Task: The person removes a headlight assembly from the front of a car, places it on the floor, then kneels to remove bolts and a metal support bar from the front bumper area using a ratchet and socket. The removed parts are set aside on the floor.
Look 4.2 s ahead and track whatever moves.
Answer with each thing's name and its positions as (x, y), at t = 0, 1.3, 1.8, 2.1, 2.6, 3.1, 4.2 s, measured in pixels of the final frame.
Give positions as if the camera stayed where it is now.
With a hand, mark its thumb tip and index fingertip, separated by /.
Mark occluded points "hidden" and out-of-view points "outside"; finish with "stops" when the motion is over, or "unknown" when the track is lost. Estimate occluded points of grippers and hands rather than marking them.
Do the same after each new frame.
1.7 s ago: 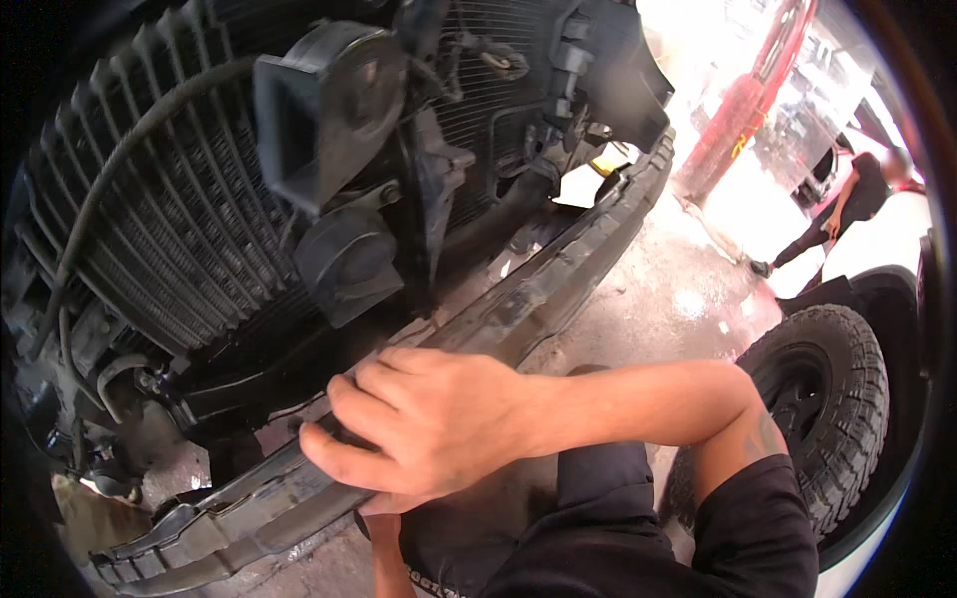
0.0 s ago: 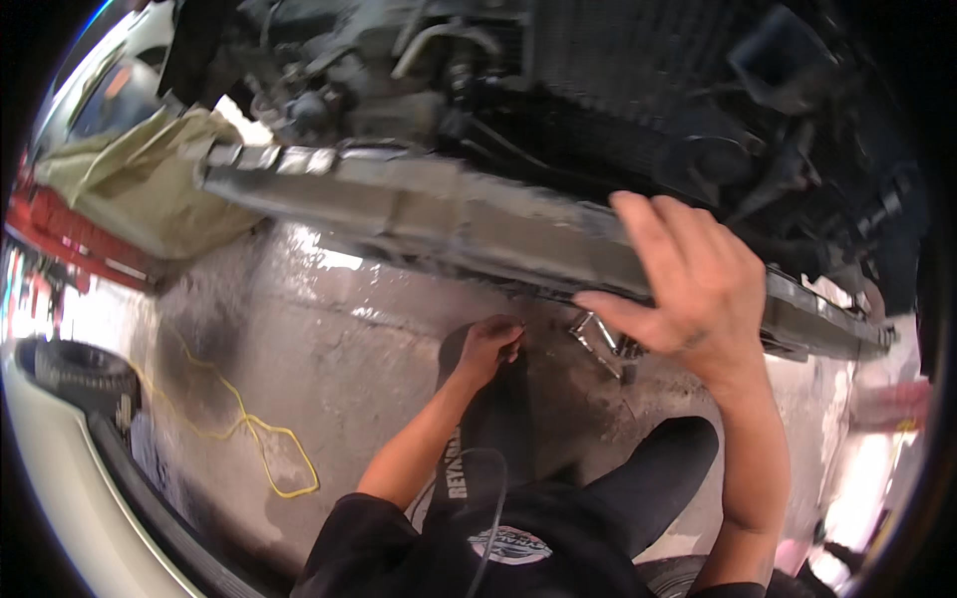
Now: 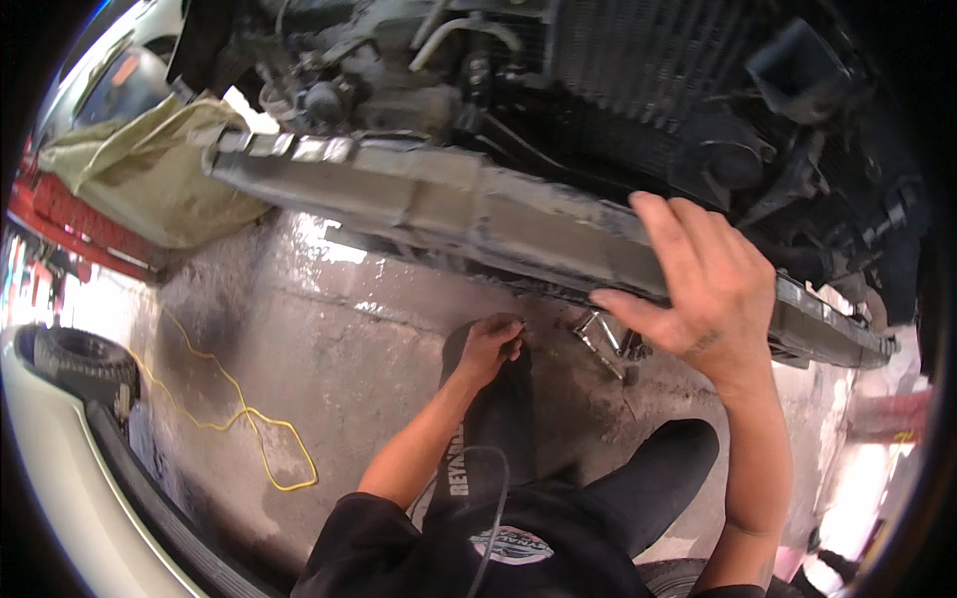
small metal bolt: (522, 327) hidden hidden hidden (341, 262) hidden hidden
left hand: (515, 331)/(518, 332) (344, 222)/(350, 213) (341, 218)/(348, 207) (337, 217)/(345, 205) (346, 245)/(353, 238) (431, 315)/(440, 291) (579, 185)/(569, 184)
right hand: (613, 311)/(638, 217) (624, 317)/(671, 207) (631, 323)/(679, 212) (626, 319)/(675, 210) (600, 286)/(638, 206) (576, 274)/(611, 220) (665, 343)/(675, 268)

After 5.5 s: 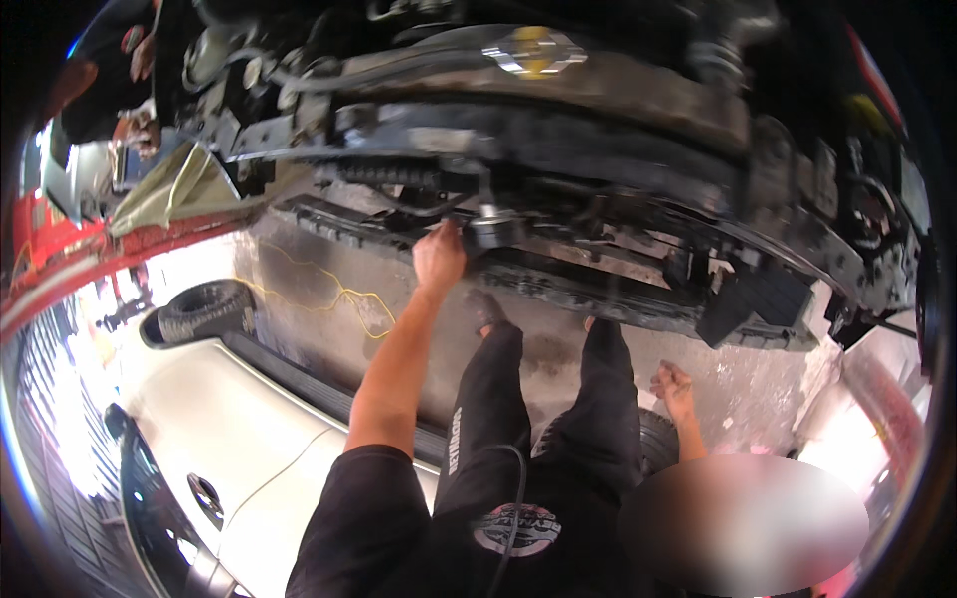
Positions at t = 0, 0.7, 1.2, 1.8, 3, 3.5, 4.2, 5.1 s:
left hand: (457, 238)/(455, 225) (384, 350)/(389, 344) (395, 369)/(400, 366) (405, 278)/(411, 274) (374, 204)/(389, 205) (373, 204)/(389, 205) (389, 217)/(397, 211) (383, 207)/(392, 202)
right hand: (663, 368)/(661, 362) (360, 285)/(369, 271) (386, 184)/(403, 177) (390, 174)/(412, 176) (388, 176)/(401, 184) (388, 178)/(399, 186) (390, 168)/(400, 178) (383, 171)/(397, 180)

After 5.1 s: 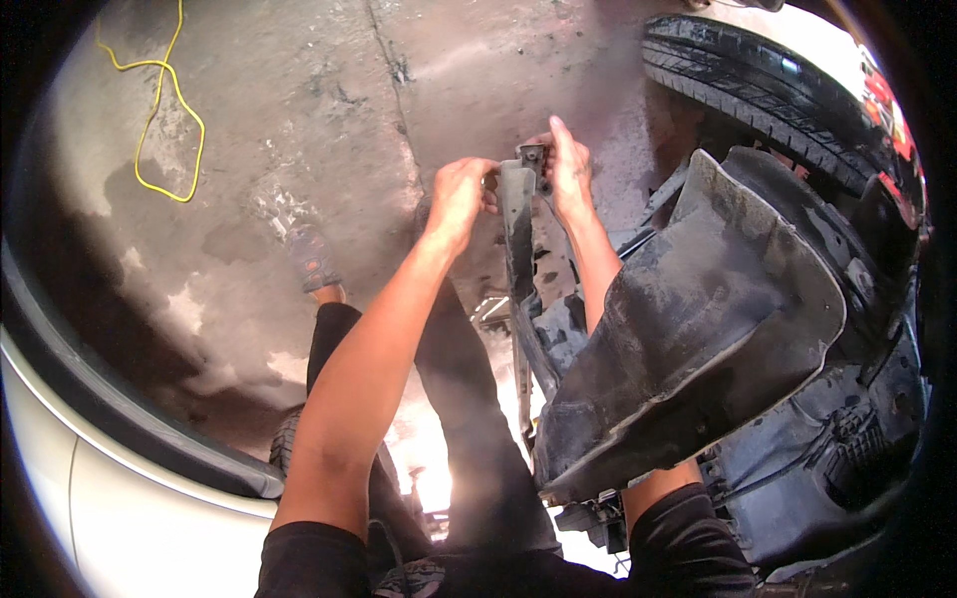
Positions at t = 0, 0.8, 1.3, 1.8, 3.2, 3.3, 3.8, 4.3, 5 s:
small metal bolt: (493, 172) hidden hidden (473, 159) (513, 148) (512, 147) hidden hidden hidden
left hand: (488, 161)/(500, 170) (501, 158)/(498, 176) (498, 161)/(500, 171) (470, 150)/(487, 159) (519, 146)/(528, 146) (518, 145)/(528, 147) (524, 136)/(527, 143) (510, 148)/(514, 145) (517, 143)/(523, 144)
right hand: (557, 123)/(533, 144) (518, 115)/(509, 143) (536, 110)/(516, 136) (565, 190)/(553, 182) unknown

